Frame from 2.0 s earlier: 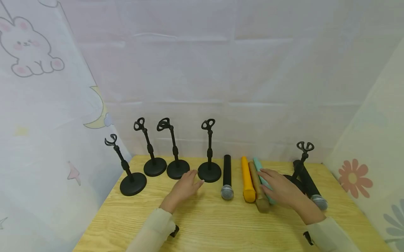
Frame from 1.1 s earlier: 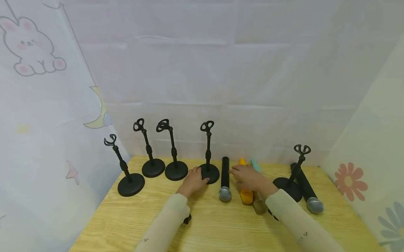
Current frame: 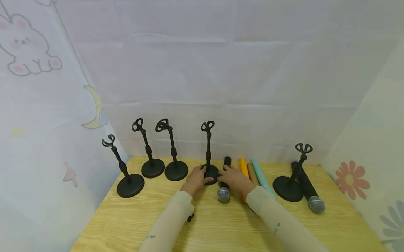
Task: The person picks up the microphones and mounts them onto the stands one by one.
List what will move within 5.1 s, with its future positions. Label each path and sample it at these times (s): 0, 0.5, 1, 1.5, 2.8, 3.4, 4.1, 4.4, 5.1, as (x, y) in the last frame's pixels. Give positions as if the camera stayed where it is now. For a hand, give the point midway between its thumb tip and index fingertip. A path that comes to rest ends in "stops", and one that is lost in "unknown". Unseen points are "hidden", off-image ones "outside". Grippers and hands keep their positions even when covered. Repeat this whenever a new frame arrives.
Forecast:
black microphone stand: (208, 156) (209, 160) (211, 169) (216, 179) (226, 203) (228, 206) stops
black microphone with silver head: (225, 181) (229, 165) (247, 149) (253, 144) (246, 155) (239, 162) (240, 164) (240, 167) (240, 173)
left hand: (213, 173) (213, 178) (216, 188) (219, 199) (230, 224) (231, 227) stops
right hand: (227, 183) (229, 169) (244, 149) (248, 149) (232, 157) (229, 159) (227, 165) stops

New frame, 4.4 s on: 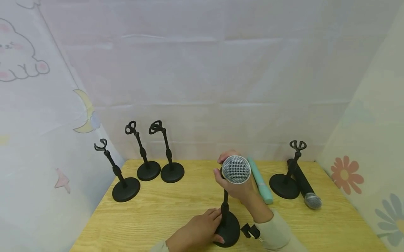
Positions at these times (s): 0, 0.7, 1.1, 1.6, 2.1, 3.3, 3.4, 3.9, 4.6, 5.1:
black microphone with silver head: (233, 167) (233, 173) (233, 175) (233, 175) (234, 173) (236, 174) (235, 174) (234, 175) stops
left hand: (229, 230) (229, 230) (229, 230) (229, 230) (229, 229) (236, 209) (236, 209) (238, 210) (239, 213) (238, 218)
right hand: (221, 166) (221, 169) (220, 169) (220, 169) (219, 172) (222, 171) (222, 171) (222, 171) (221, 172) (219, 175)

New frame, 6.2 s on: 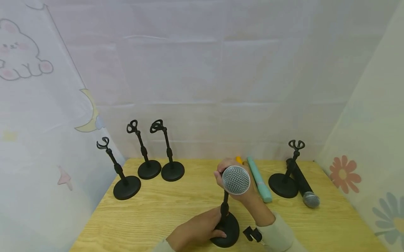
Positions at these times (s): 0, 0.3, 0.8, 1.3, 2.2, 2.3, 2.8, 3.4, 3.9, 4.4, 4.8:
black microphone stand: (225, 209) (225, 208) (224, 208) (225, 208) (225, 208) (225, 208) (224, 207) (225, 208) (223, 207) (219, 200) (215, 191)
black microphone with silver head: (233, 177) (233, 177) (231, 180) (231, 183) (230, 185) (230, 184) (231, 183) (231, 183) (229, 182) (223, 176) (218, 166)
right hand: (220, 173) (220, 173) (219, 176) (219, 178) (219, 181) (220, 180) (237, 182) (232, 220) (230, 230) (226, 223) (221, 212)

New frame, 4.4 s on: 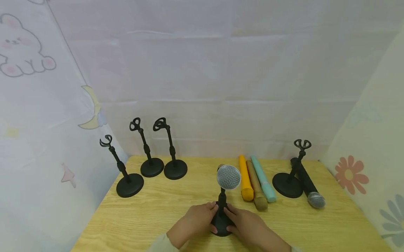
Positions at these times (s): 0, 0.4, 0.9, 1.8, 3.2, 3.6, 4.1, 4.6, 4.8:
black microphone stand: (222, 200) (218, 190) (213, 180) (206, 164) (202, 157) stops
black microphone with silver head: (227, 175) (222, 165) (215, 154) (206, 137) (202, 130) stops
left hand: (223, 221) (219, 211) (215, 200) (209, 182) (204, 175) (192, 176) (177, 173) stops
right hand: (229, 222) (225, 211) (220, 199) (213, 182) (209, 175) (220, 171) (240, 169) (247, 175) (246, 179)

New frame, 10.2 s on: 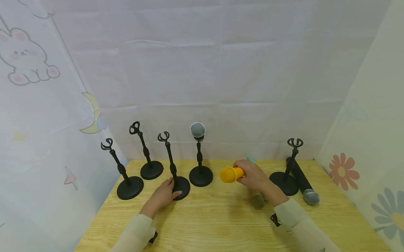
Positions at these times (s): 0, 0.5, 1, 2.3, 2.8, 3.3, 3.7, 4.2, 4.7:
black microphone stand: (173, 169) (177, 175) (182, 181) (202, 195) (207, 199) (214, 205) (218, 208) (223, 212) (225, 212)
yellow toy microphone: (237, 173) (237, 171) (236, 171) (237, 172) (239, 173) (242, 172) (246, 171) (241, 168) (234, 165)
left hand: (181, 187) (185, 194) (190, 200) (208, 217) (213, 220) (219, 226) unknown
right hand: (238, 176) (237, 174) (237, 172) (235, 171) (234, 171) (233, 169) (233, 167) (226, 165) (221, 162)

